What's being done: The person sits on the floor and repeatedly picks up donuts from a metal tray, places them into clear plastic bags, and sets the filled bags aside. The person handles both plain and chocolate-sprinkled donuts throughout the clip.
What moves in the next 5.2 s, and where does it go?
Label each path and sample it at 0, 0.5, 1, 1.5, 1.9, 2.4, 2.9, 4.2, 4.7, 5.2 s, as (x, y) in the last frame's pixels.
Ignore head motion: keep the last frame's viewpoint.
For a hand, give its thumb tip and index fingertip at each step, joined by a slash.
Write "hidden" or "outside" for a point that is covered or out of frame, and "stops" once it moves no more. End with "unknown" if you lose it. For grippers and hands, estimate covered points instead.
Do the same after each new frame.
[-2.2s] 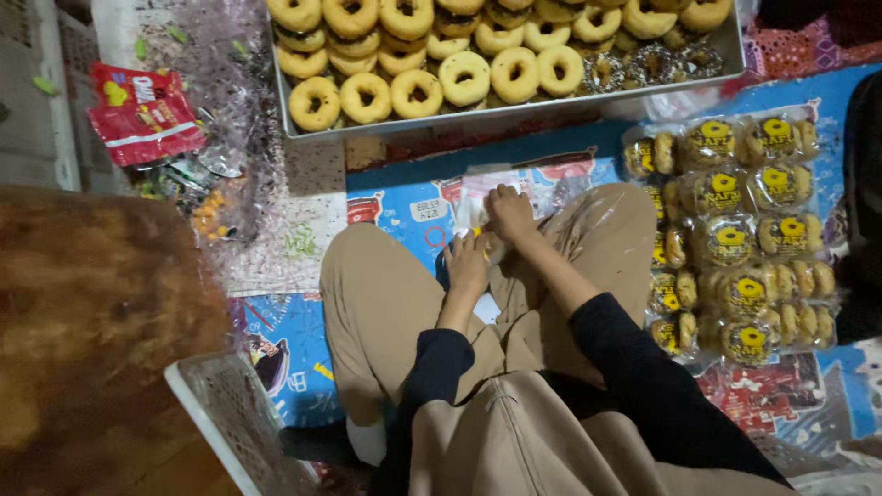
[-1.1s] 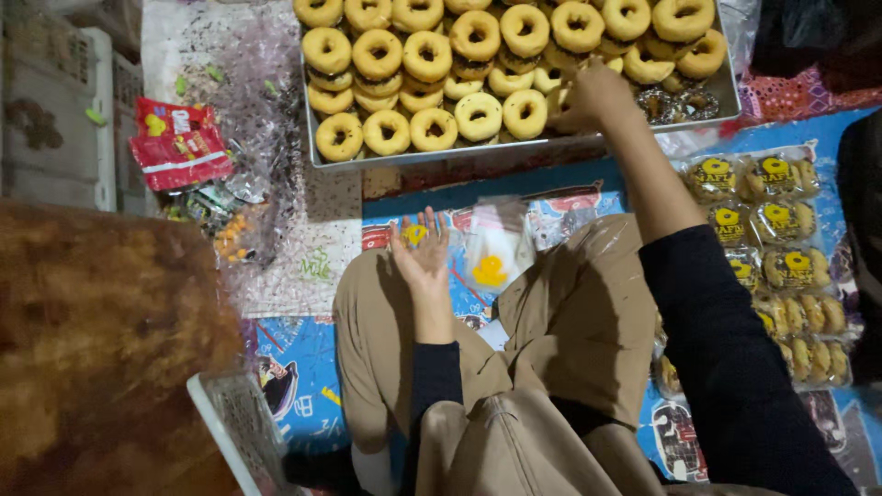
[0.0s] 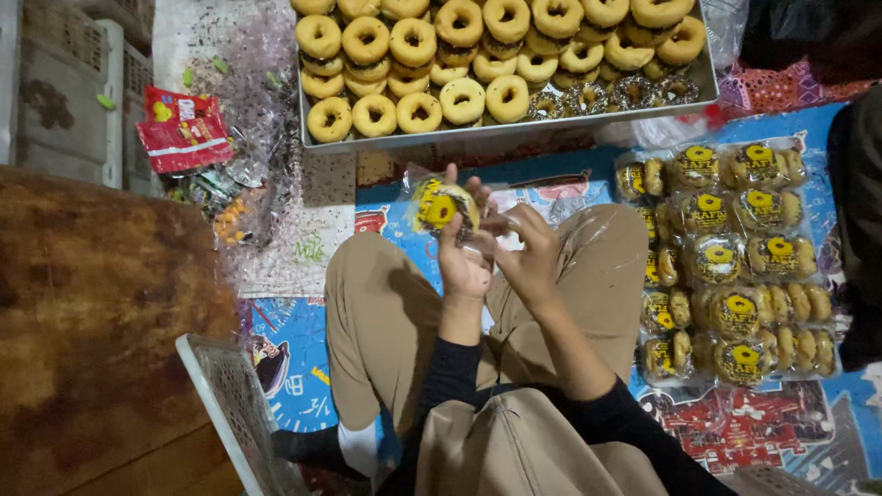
chocolate-sprinkled donut: (445, 211) (505, 307) (463, 289) (420, 271) (401, 289) (417, 223) stops
chocolate-sprinkled donut: (507, 98) (507, 98) (507, 98) (507, 98) (507, 98) (507, 98) (507, 98) (482, 86) (484, 183) (439, 230)
clear plastic bag with yellow logo: (440, 209) (506, 304) (463, 289) (419, 273) (401, 287) (417, 221) stops
clear plastic bag with yellow logo: hidden hidden hidden hidden (477, 241) (473, 245) (494, 205) (414, 225) (413, 214) (434, 223)
left hand: (456, 218)/(449, 175) (481, 247)/(491, 247) (486, 291)/(485, 279) (396, 217)/(390, 215) (385, 276)/(378, 290) (413, 223)/(402, 210) (504, 244)/(506, 242) (414, 230)/(395, 213) (389, 215)/(401, 196) (436, 220)/(428, 175)
right hand: (487, 240)/(493, 227) (514, 271)/(511, 259) (499, 294)/(496, 277) (486, 238)/(473, 211) (426, 283)/(428, 292) (476, 246)/(479, 229) (502, 245)/(497, 221) (474, 101)/(502, 71) (494, 190)/(504, 164) (474, 236)/(478, 223)

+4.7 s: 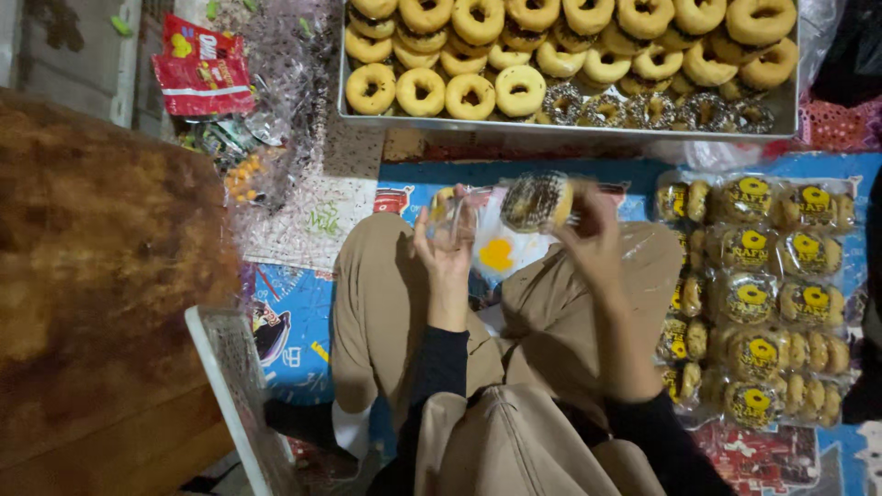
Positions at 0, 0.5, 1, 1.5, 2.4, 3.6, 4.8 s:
chocolate-sprinkled donut: (537, 203) (481, 246) hidden hidden (498, 303) (449, 208) (451, 213)
clear plastic bag with yellow logo: (452, 220) (482, 244) hidden hidden (503, 306) (450, 211) (451, 216)
clear plastic bag with yellow logo: hidden hidden hidden hidden (544, 278) (504, 252) (404, 236)
left hand: (423, 214)/(438, 196) (483, 240)/(478, 185) (477, 277)/(493, 264) (534, 346)/(535, 338) (480, 339)/(477, 333) (436, 216)/(424, 220) (376, 232)/(390, 218)
right hand: (547, 213)/(562, 185) (521, 262)/(528, 249) (538, 327)/(535, 318) (554, 351)/(554, 334) (505, 337)/(502, 322) (512, 238)/(517, 233) (513, 119)/(535, 97)

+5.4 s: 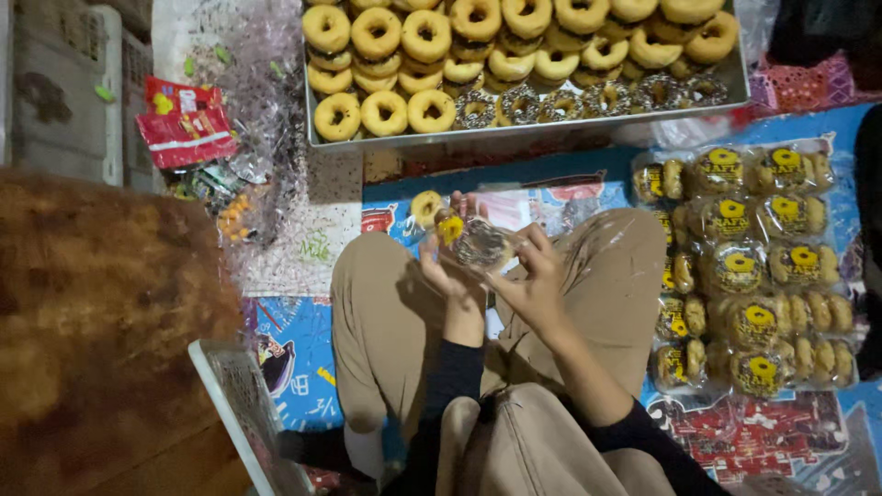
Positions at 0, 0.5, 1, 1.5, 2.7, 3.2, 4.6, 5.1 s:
pale chocolate-sprinkled donut: (481, 245) (438, 244) (546, 350) (518, 291) (425, 208) stops
chocolate-sprinkled donut: (430, 112) (430, 112) (430, 112) (430, 112) (430, 112) (430, 112) (465, 234) (477, 253)
clear plastic bag with yellow logo: (464, 236) (444, 246) (549, 349) (519, 295) (428, 210) stops
clear plastic bag with yellow logo: hidden hidden hidden (520, 262) (483, 238) (522, 204) (459, 235) (497, 273)
left hand: (428, 232)/(439, 202) (451, 247)/(457, 197) (518, 287)/(513, 282) (491, 318)/(500, 306) (423, 218)/(409, 217) (513, 245)/(493, 227) (426, 229)/(432, 195) (479, 256)/(485, 221)
right hand: (486, 270)/(503, 233) (508, 273)/(511, 255) (561, 285)/(563, 268) (531, 292)/(532, 284) (490, 239)/(495, 231) (531, 248)/(523, 223) (481, 269)/(491, 227) (532, 278)/(541, 264)

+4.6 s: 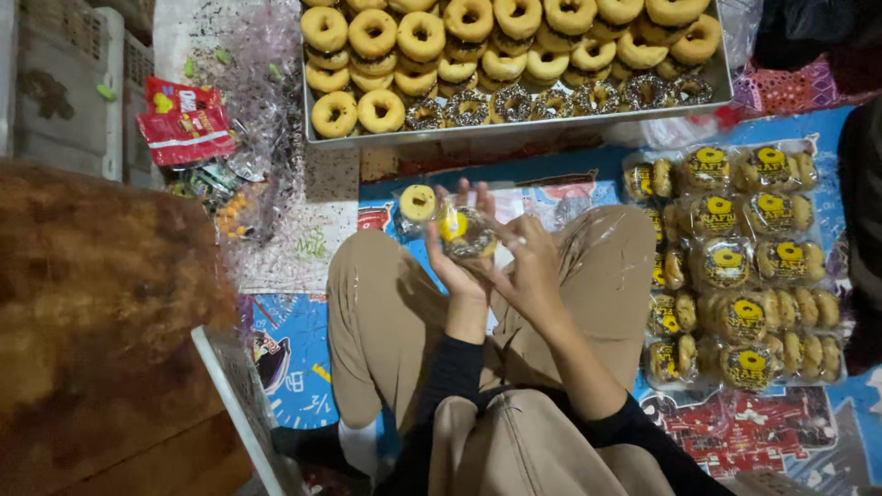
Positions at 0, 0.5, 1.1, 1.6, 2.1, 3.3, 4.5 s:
pale chocolate-sprinkled donut: (418, 203) (418, 203) (418, 203) (418, 203) (418, 203) (436, 215) hidden
chocolate-sprinkled donut: (469, 233) (480, 252) (546, 286) (478, 297) (413, 309) (528, 276) (831, 364)
clear plastic bag with yellow logo: (416, 207) (416, 207) (416, 207) (416, 207) (416, 207) (438, 219) hidden
clear plastic bag with yellow logo: (462, 227) (489, 259) (556, 295) (480, 304) (416, 311) (528, 275) (834, 364)
left hand: (431, 225)/(438, 193) (481, 253)/(489, 221) (525, 310)/(521, 296) (494, 300)/(493, 279) (393, 267)/(389, 267) (448, 245)/(445, 190) (500, 251)/(481, 200)
right hand: (483, 266)/(494, 225) (531, 275)/(540, 261) (565, 295)/(566, 286) (516, 310)/(513, 291) (510, 272)/(501, 251) (531, 281)/(538, 261) (798, 357)/(861, 340)

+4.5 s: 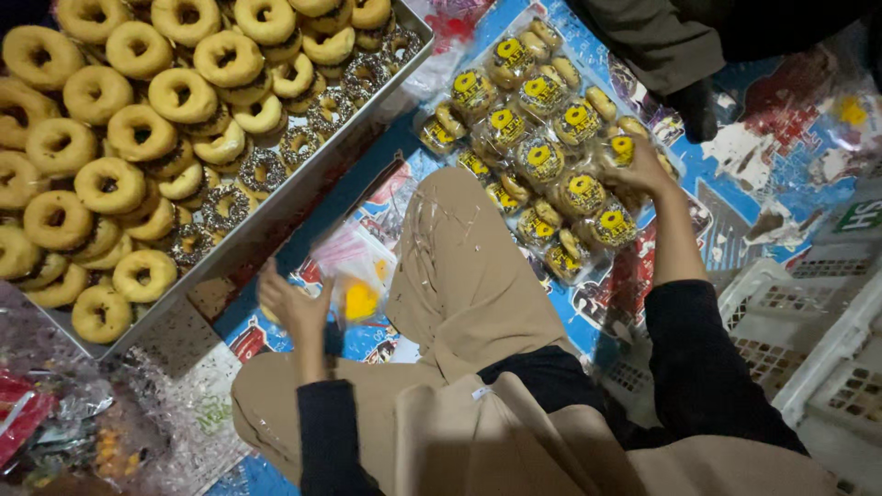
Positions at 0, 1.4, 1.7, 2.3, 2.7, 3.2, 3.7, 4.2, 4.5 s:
chocolate-sprinkled donut: (274, 306) (594, 193) (645, 185) (638, 157) (624, 167) stops
chocolate-sprinkled donut: (620, 149) (595, 133) stops
clear plastic bag with yellow logo: (274, 306) (599, 192) (650, 186) (638, 154) (624, 167) stops
clear plastic bag with yellow logo: (620, 149) (595, 133) stops
clear plastic bag with yellow logo: (356, 280) (356, 280) (356, 280) (356, 280) (356, 280) (348, 264) (351, 263) (373, 253) (359, 260)
left hand: (336, 283)/(277, 260) (435, 257)/(457, 226) (334, 285)/(371, 259) (282, 341)/(309, 316) (322, 313)/(303, 305) (348, 297)/(310, 285) (319, 265)/(315, 266) (329, 250)/(321, 251) (307, 260)/(283, 254)
right hand: (598, 163)/(623, 115) (592, 222)/(613, 174) (638, 205)/(666, 165) (633, 151)/(649, 133) (501, 164)/(510, 137) (334, 272)/(332, 266) (342, 262)/(332, 264) (372, 251)/(356, 257) (366, 254)/(357, 256)

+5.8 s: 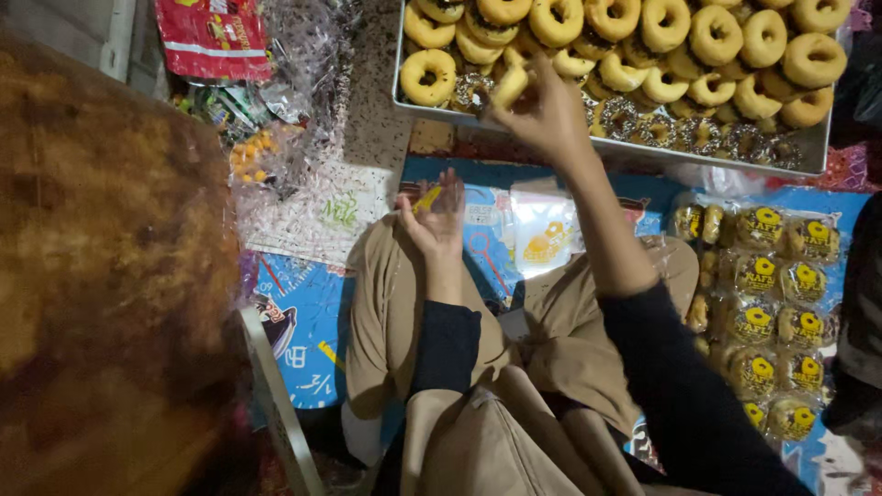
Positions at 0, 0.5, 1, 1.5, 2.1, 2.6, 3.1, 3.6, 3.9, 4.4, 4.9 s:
chocolate-sprinkled donut: (509, 88) (544, 268) (528, 263) (622, 380) (602, 344) (468, 280) (454, 304) (472, 248) (482, 218) stops
clear plastic bag with yellow logo: (433, 201) (526, 244) (526, 262) (599, 362) (575, 334) (456, 269) (452, 296) (470, 251) (481, 220) stops
clear plastic bag with yellow logo: (543, 234) (543, 234) (543, 234) (543, 234) (543, 234) (543, 234) (543, 234) (528, 247) (528, 247) (527, 255) (409, 210)
left hand: (402, 198)/(424, 184) (511, 240)/(528, 209) (543, 276)/(559, 243) (610, 346)/(611, 338) (591, 364)/(596, 359) (456, 253)/(452, 251) (441, 260)/(438, 259) (455, 251)/(446, 254) (473, 220)/(469, 201) (526, 235)/(517, 221) (386, 206)/(387, 191)
right hand: (494, 112)/(521, 73) (552, 304)/(579, 263) (607, 320)/(620, 303) (667, 356)/(669, 342) (597, 307)/(607, 290) (500, 261)/(498, 257) (487, 270)/(481, 266) (523, 244)/(519, 232) (524, 227)/(519, 214) (536, 250)/(535, 249) (460, 223)/(463, 202)

